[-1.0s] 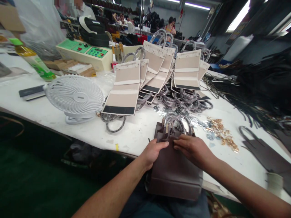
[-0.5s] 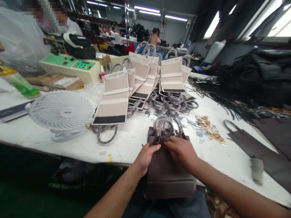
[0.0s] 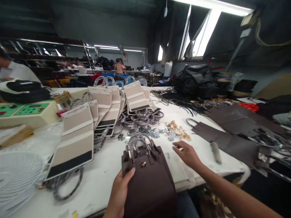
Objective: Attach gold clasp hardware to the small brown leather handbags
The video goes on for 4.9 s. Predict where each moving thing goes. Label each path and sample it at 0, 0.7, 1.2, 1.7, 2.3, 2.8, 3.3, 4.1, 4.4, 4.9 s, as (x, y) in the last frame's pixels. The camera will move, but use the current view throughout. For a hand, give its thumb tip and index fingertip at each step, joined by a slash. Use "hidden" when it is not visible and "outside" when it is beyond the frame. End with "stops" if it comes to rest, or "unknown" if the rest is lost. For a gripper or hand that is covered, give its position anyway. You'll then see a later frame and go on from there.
brown leather handbag panel with beige backing: (149, 185) (153, 175) (151, 189) (149, 192) (147, 195) (145, 195) (144, 195) (144, 196) (145, 196) (151, 183)
small gold clasp: hidden (190, 138) (146, 171) (141, 173) (132, 172) (130, 172) (130, 173) hidden hidden (131, 168)
left hand: (136, 168)/(134, 163) (140, 157)/(131, 150) (139, 164)/(136, 166) (126, 168)/(125, 164) (119, 175)/(125, 170) (118, 177)/(124, 171) (118, 177)/(124, 170) (117, 179)/(124, 171) (111, 185)/(122, 174) (121, 167)/(126, 166)
right hand: (175, 148)/(173, 146) (192, 137)/(192, 133) (148, 174)/(146, 173) (143, 176)/(141, 167) (133, 177)/(132, 169) (130, 178)/(131, 172) (128, 178)/(128, 174) (129, 177)/(129, 173) (128, 186)/(129, 171) (192, 146)/(191, 145)

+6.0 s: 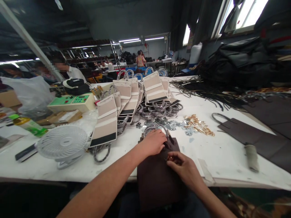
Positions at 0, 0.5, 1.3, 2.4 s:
small gold clasp: (170, 158) (164, 151) (173, 146) (173, 147)
left hand: (164, 146)/(165, 144) (167, 142)/(170, 145) (165, 152)/(164, 142) (167, 150)/(166, 146)
right hand: (167, 161)/(167, 155) (168, 155)/(165, 152) (173, 143)/(172, 145) (173, 149)/(172, 145)

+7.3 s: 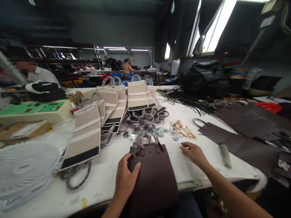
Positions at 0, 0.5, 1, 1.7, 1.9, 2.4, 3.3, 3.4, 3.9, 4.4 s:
brown leather handbag panel with beige backing: (152, 177) (152, 175) (153, 178) (150, 184) (150, 185) (152, 186) (149, 189) (148, 189) (149, 187) (148, 184)
small gold clasp: hidden hidden (171, 148) (145, 157) (144, 158) (144, 157) (136, 162) (135, 163) (134, 164) hidden
left hand: (137, 163)/(130, 155) (136, 162)/(129, 154) (137, 160)/(136, 151) (137, 159)/(136, 159) (135, 163)/(137, 161) (132, 157)/(128, 151) (131, 166)/(133, 162) (131, 166)/(133, 163) (130, 161)/(131, 162) (129, 163)/(132, 162)
right hand: (181, 146)/(181, 145) (183, 135)/(183, 138) (171, 144)/(171, 148) (145, 156)/(146, 153) (145, 157)/(144, 156) (144, 158)/(144, 157) (136, 166)/(137, 163) (135, 166)/(136, 164) stops

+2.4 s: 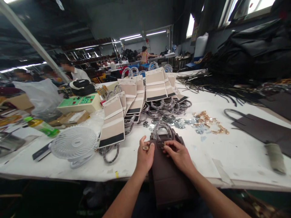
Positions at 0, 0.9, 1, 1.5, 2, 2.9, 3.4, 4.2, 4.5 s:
small gold clasp: (164, 144) (156, 148) (155, 149) (154, 149) hidden hidden (154, 152) (153, 150) hidden
left hand: (152, 143)/(148, 138) (152, 151)/(153, 148) (152, 151)/(153, 148) (151, 147)/(152, 147) (150, 148)/(152, 148) (147, 149)/(150, 150) stops
right hand: (164, 145)/(164, 145) (157, 151)/(157, 149) (156, 151)/(156, 150) (155, 151)/(154, 150) (155, 151)/(154, 150) (153, 151)/(152, 153) (154, 155)/(155, 152) (153, 152)/(153, 151) (152, 151)/(154, 152)

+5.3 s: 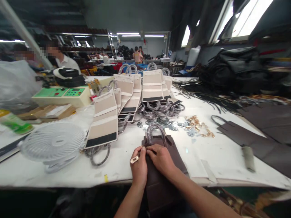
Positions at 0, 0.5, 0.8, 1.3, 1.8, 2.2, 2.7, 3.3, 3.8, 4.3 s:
brown leather handbag panel with beige backing: (164, 174) (167, 165) (174, 166) (171, 169) (172, 171) (172, 174) (172, 173) stops
small gold clasp: hidden hidden hidden (170, 150) (174, 147) (175, 146) (175, 145) (172, 146) (174, 144) (175, 143)
left hand: (144, 147)/(145, 148) (154, 150)/(142, 138) (166, 145)/(170, 137) (176, 144)/(175, 144) (174, 143)/(173, 139) (170, 152)/(168, 143) (171, 151)/(170, 145) (171, 146)/(170, 144) (172, 145)/(173, 146) (173, 146)/(175, 148)
right hand: (148, 151)/(144, 152) (208, 135)/(204, 132) (206, 130)/(203, 130) (176, 150)/(173, 152) (181, 146)/(176, 146) (180, 146)/(178, 146) (179, 147)/(177, 147) (178, 148)/(174, 144) (179, 148)/(174, 146) (178, 147)/(175, 140)

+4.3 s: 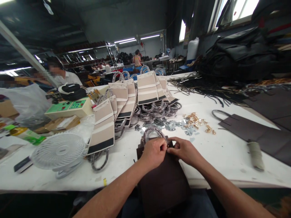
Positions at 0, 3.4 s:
right hand: (169, 149)/(167, 142) (195, 125)/(194, 125)

